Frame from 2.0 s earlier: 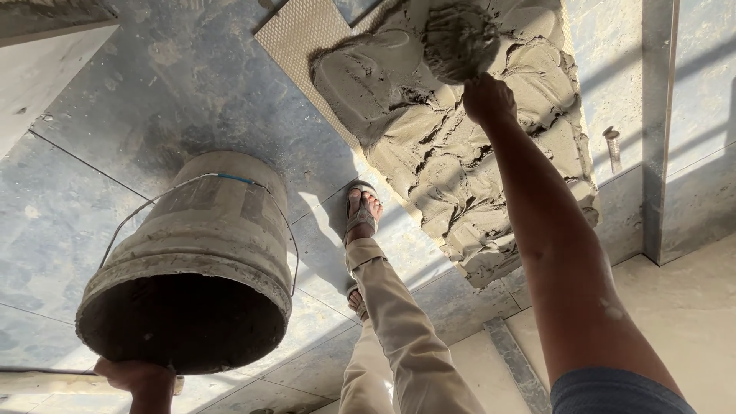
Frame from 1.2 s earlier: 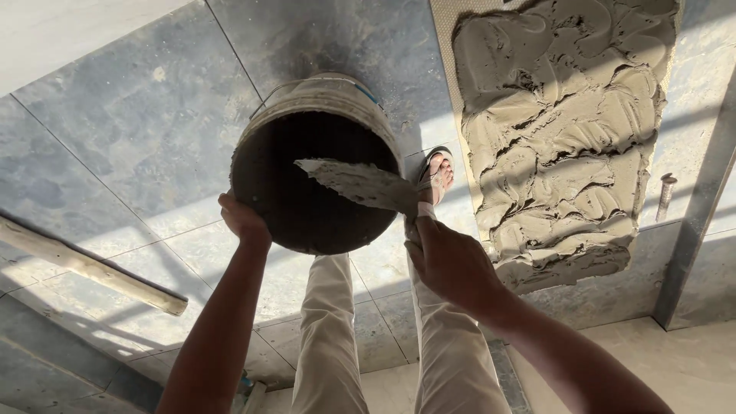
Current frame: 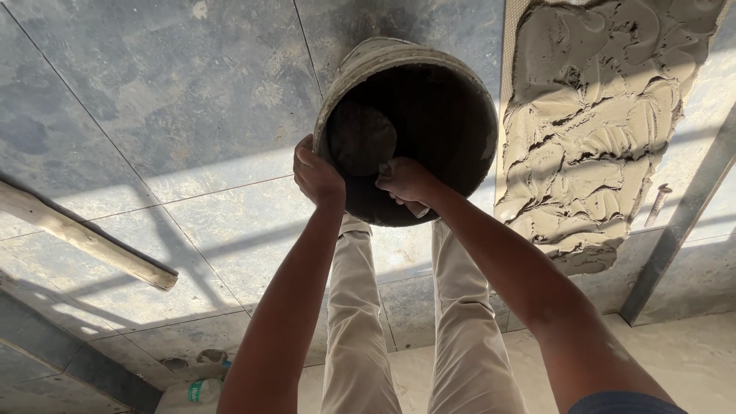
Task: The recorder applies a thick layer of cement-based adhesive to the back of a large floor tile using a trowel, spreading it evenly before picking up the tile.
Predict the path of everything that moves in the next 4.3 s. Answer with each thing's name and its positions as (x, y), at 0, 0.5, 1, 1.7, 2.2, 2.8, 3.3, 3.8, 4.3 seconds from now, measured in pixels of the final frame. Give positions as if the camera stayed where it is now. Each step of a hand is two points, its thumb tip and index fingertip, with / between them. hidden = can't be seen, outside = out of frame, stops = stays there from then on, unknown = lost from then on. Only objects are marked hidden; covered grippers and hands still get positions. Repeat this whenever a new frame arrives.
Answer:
white plastic mortar bucket: (404, 132) (391, 135) (376, 139) (371, 141) (374, 141) (377, 140) (375, 140) (374, 143) (365, 143)
wooden-handled trowel: (365, 144) (477, 162) (539, 33) (523, 47) (543, 42) (548, 47) (548, 45) (556, 78) (524, 118)
left hand: (301, 150)/(313, 136) (295, 150)/(311, 137) (291, 157)/(304, 149) (286, 160)/(304, 155) (288, 161)/(306, 159) (292, 157)/(308, 152) (288, 163)/(302, 152) (286, 164)/(304, 158) (281, 168)/(296, 159)
right hand: (378, 184)/(385, 185) (484, 246)/(495, 247) (520, 84)/(524, 84) (513, 67)/(506, 78) (543, 65)/(539, 81) (542, 72)/(536, 84) (544, 72)/(546, 86) (550, 106)/(553, 115) (514, 144)/(506, 153)

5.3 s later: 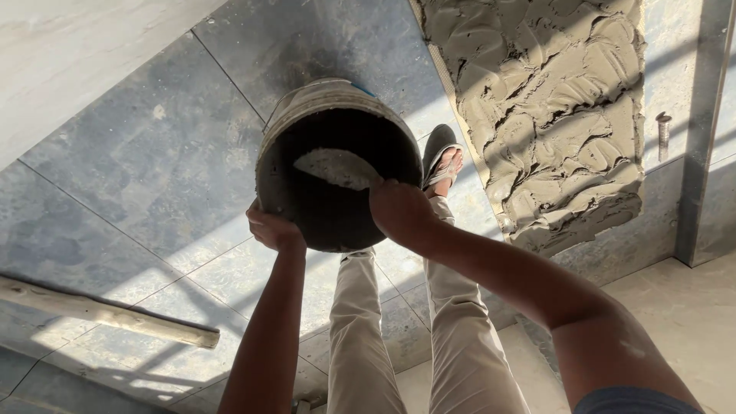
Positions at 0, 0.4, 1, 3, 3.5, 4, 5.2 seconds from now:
white plastic mortar bucket: (337, 164) (357, 159) (332, 164) hidden (224, 137) (205, 128) (246, 126)
wooden-handled trowel: (340, 169) (344, 139) (312, 174) (555, 149) (521, 180) (524, 210) (408, 221)
right hand: (384, 199)/(384, 180) (374, 175)/(370, 159) (329, 209)/(332, 210) (535, 168)/(533, 175) (507, 191)/(502, 196) (516, 225)/(511, 234) (434, 263)/(443, 256)

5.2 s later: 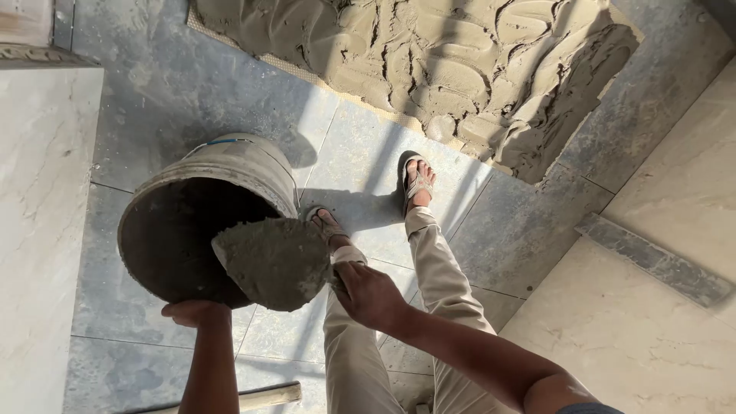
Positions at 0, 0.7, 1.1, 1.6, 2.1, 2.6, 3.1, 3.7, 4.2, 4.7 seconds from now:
white plastic mortar bucket: (207, 221) (187, 202) (187, 202) (187, 202) hidden hidden hidden hidden hidden hidden
wooden-handled trowel: (276, 263) (301, 266) (301, 266) hidden hidden hidden hidden hidden hidden hidden
large adhesive-covered floor tile: (420, 55) (420, 55) (420, 55) (420, 55) (484, 78) (455, 95) (467, 95) (476, 99) (474, 91) (481, 81)
left hand: (166, 309)/(177, 282) (291, 326)/(272, 332) (406, 282)/(384, 277) (532, 199)/(533, 206) (501, 177)/(495, 187) (504, 179)/(497, 184) (503, 189)/(501, 190) (506, 188)/(509, 188) (502, 193)/(506, 191) (500, 190)/(499, 183)
right hand: (335, 281)/(342, 269) (391, 265)/(390, 243) (580, 228)/(573, 224) (663, 160)/(647, 161) (628, 33)/(627, 13) (617, 34)/(615, 13) (623, 23)/(617, 17) (626, 20)/(619, 18) (627, 13)/(618, 12) (634, 13)/(624, 14)

